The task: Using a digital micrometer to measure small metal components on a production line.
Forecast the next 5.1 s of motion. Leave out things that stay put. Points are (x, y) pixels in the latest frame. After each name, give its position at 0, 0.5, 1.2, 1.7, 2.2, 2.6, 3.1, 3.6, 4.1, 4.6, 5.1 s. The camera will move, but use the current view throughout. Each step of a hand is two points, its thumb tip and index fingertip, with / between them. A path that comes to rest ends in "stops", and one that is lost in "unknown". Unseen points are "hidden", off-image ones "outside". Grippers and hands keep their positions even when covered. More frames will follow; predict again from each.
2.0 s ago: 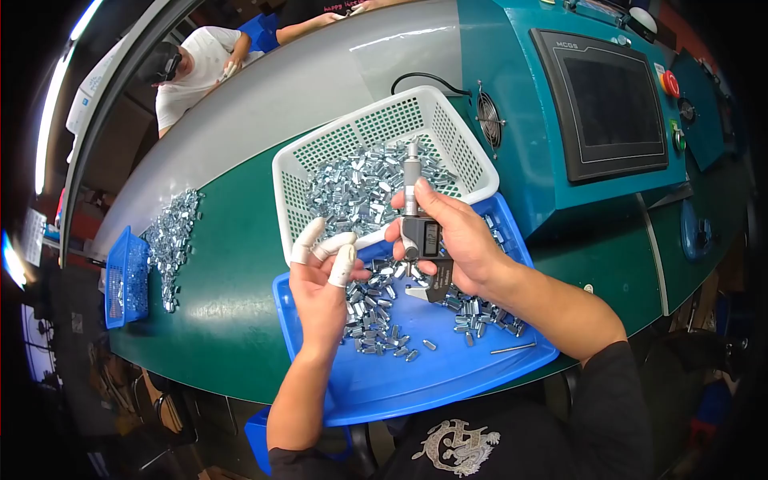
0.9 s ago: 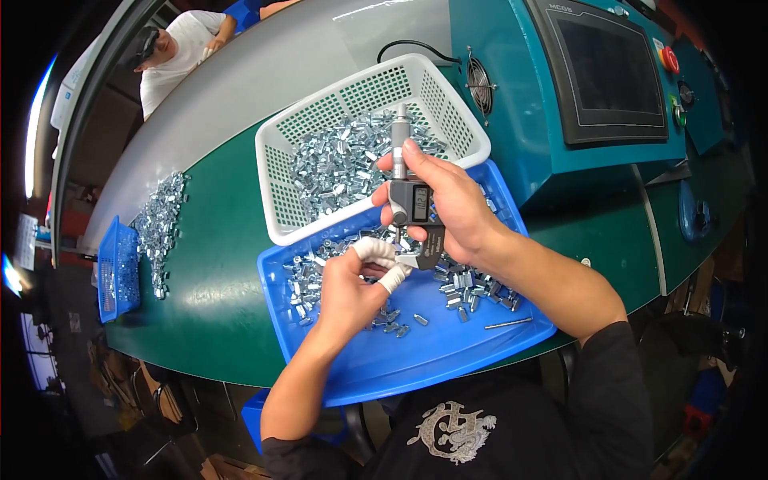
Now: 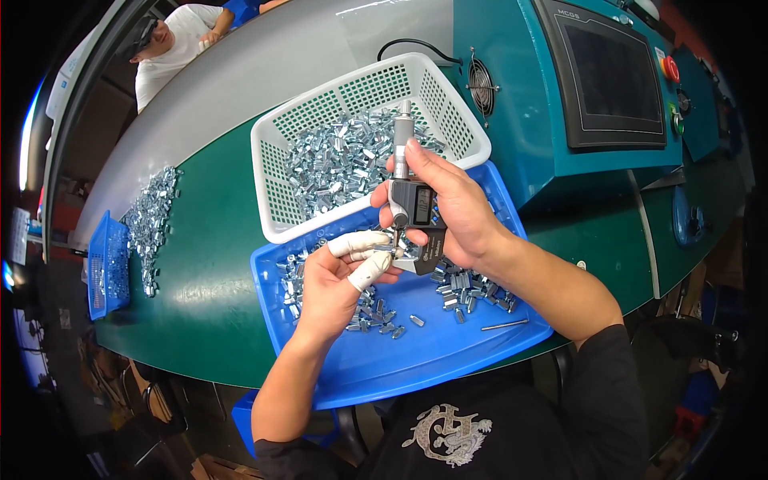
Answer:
digital micrometer: (410, 200) (407, 202) (408, 201) (417, 201) (426, 200) (431, 195) (425, 207) (417, 208) (414, 192) (413, 191) (422, 202)
small silver metal part: (392, 252) (387, 252) (389, 250) (403, 247) (409, 238) (399, 246) hidden hidden hidden hidden hidden
left hand: (385, 257)/(387, 238) (383, 261)/(386, 242) (387, 263)/(387, 240) (399, 259)/(401, 243) (407, 249)/(408, 238) (407, 263)/(397, 238) (440, 299)/(424, 289) (425, 292)/(414, 277) (381, 254)/(388, 241) (377, 249)/(379, 234) (389, 259)/(392, 241)
right hand: (419, 140)/(386, 165) (415, 141)/(387, 168) (413, 147)/(384, 169) (418, 149)/(396, 165) (427, 143)/(398, 162) (436, 135)/(405, 152) (430, 145)/(396, 168) (428, 147)/(393, 173) (426, 130)/(392, 156) (428, 130)/(390, 158) (435, 141)/(391, 163)

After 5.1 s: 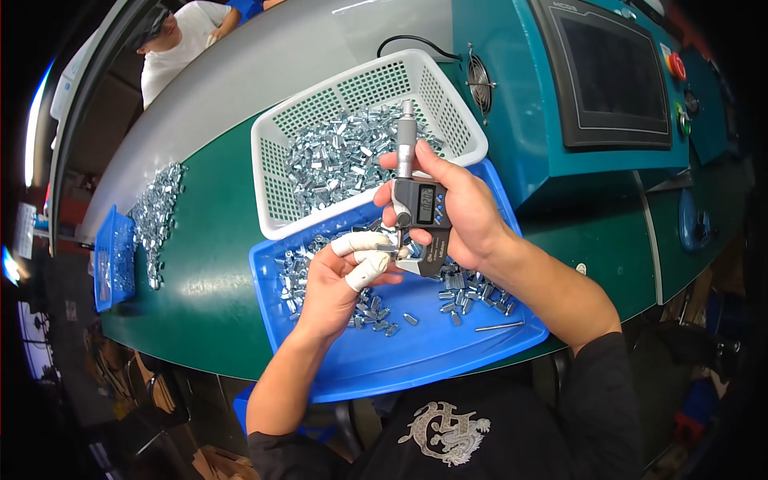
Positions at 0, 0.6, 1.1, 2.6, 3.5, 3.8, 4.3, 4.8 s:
digital micrometer: (415, 200) (416, 202) (418, 192) (412, 184) stops
small silver metal part: (391, 251) (390, 251) (365, 218) hidden hidden hidden hidden hidden
small silver metal part: hidden hidden hidden (373, 216) (391, 226) (393, 227) (393, 229) (372, 212)
left hand: (381, 256)/(386, 239) (383, 260)/(386, 241) (358, 226)/(358, 209) (373, 224)/(376, 203) (386, 234)/(389, 216) (387, 236)/(391, 215) (385, 235)/(390, 222) (368, 222)/(368, 207)
right hand: (429, 138)/(385, 161) (427, 140)/(395, 166) (428, 134)/(395, 161) (421, 130)/(393, 154) (432, 125)/(393, 138) (428, 124)/(398, 147) (427, 125)/(397, 148) (424, 129)/(390, 152)

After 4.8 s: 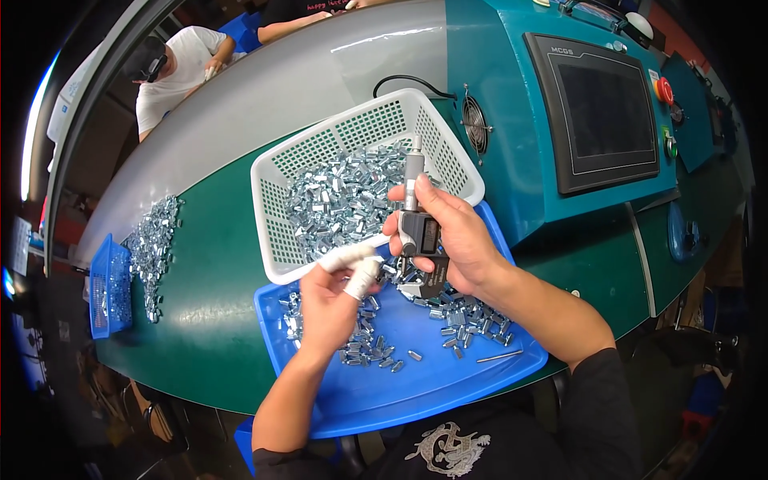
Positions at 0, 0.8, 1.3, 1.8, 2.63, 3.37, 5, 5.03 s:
digital micrometer: (418, 229) (422, 225) (428, 226) (424, 230) (424, 231) (425, 229) (437, 229) (436, 226)
left hand: (373, 266)/(371, 250) (384, 283)/(383, 272) (390, 286)/(384, 265) (394, 285)/(396, 270) (394, 285)/(397, 268) (338, 245)/(313, 220) (397, 283)/(398, 260) (397, 283)/(398, 259)
right hand: (426, 176)/(393, 199) (434, 168)/(401, 191) (442, 170)/(407, 193) (441, 172)/(399, 195) (433, 174)/(404, 193) (431, 181)/(405, 196) (445, 178)/(415, 197) (445, 176)/(415, 195)

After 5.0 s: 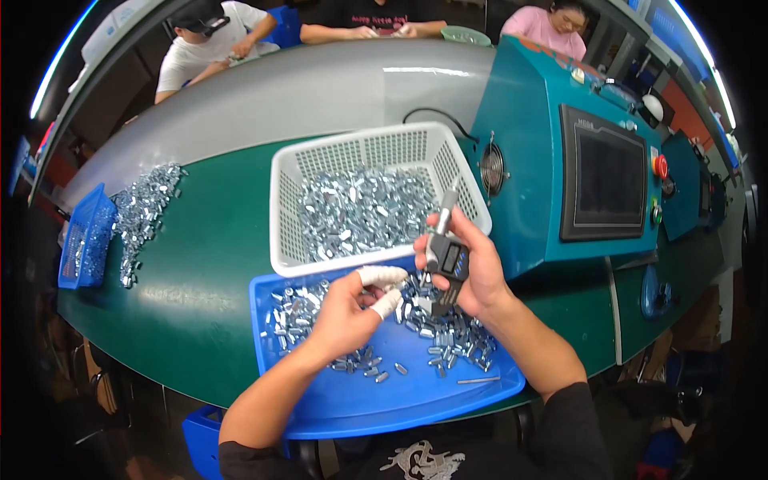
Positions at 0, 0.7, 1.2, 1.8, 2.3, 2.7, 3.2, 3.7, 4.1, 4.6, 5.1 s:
left hand: (398, 298)/(402, 277) (404, 296)/(408, 285) (404, 296)/(408, 285) (395, 295)/(396, 282) (399, 310)/(391, 296) (405, 317)/(397, 305) (411, 314)/(407, 301) (410, 295)/(412, 284) (405, 298)/(409, 287) stops

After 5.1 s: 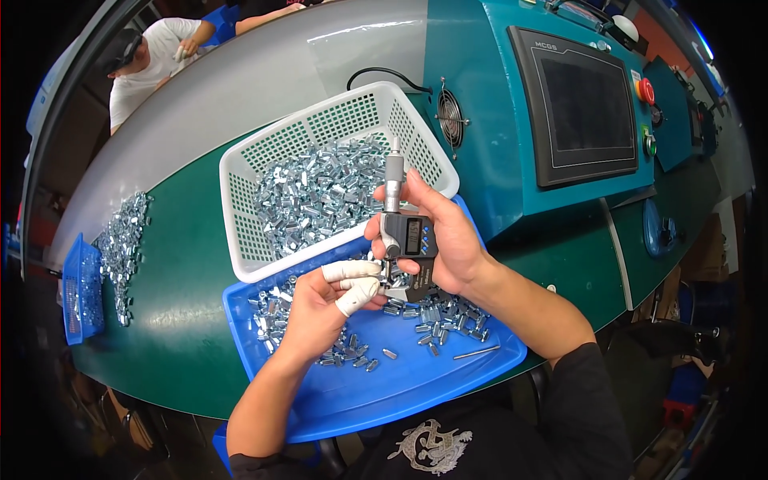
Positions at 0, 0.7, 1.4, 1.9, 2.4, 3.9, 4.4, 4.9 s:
small silver metal part: (382, 277) (370, 264) hidden hidden hidden hidden hidden hidden
left hand: (374, 286)/(377, 269) (362, 270)/(360, 255) (378, 306)/(368, 287) (370, 282)/(366, 266) (373, 282)/(376, 263) (318, 247)/(297, 218) (375, 304)/(365, 283) (364, 308)/(357, 294)
right hand: (419, 169)/(378, 194) (412, 179)/(380, 195) (409, 182)/(380, 196) (408, 174)/(380, 195) (419, 170)/(381, 192) (422, 172)/(384, 195) stops

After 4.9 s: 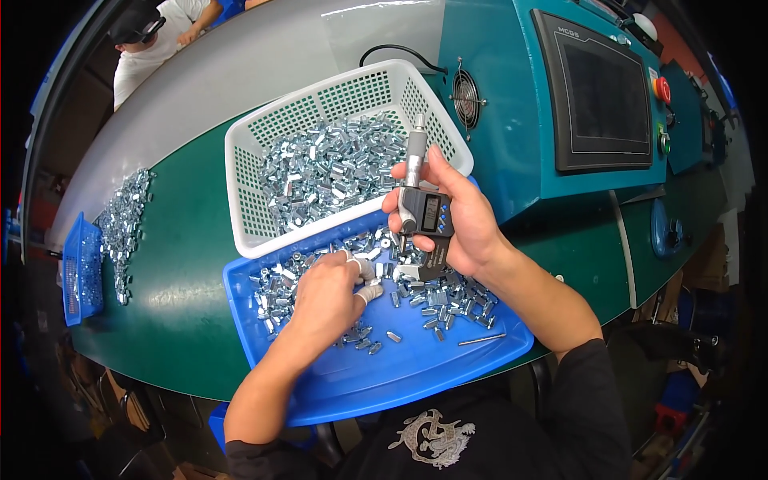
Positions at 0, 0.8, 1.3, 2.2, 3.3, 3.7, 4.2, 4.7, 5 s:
small silver metal part: hidden hidden hidden hidden (379, 260) (385, 253) (391, 254) (398, 253) (397, 251)
left hand: (370, 289)/(363, 274) (386, 262)/(391, 248) (387, 266)/(393, 252) (333, 227)/(314, 196) (382, 276)/(372, 262) (384, 264)/(384, 242) (384, 262)/(386, 246) (392, 261)/(392, 241) (391, 259)/(393, 241)
right hand: (441, 147)/(395, 174) (442, 149)/(393, 173) (430, 154)/(395, 175) (431, 155)/(394, 178) (437, 152)/(396, 179) (432, 153)/(391, 180) (439, 154)/(390, 171) (439, 154)/(398, 169) (437, 153)/(411, 173)

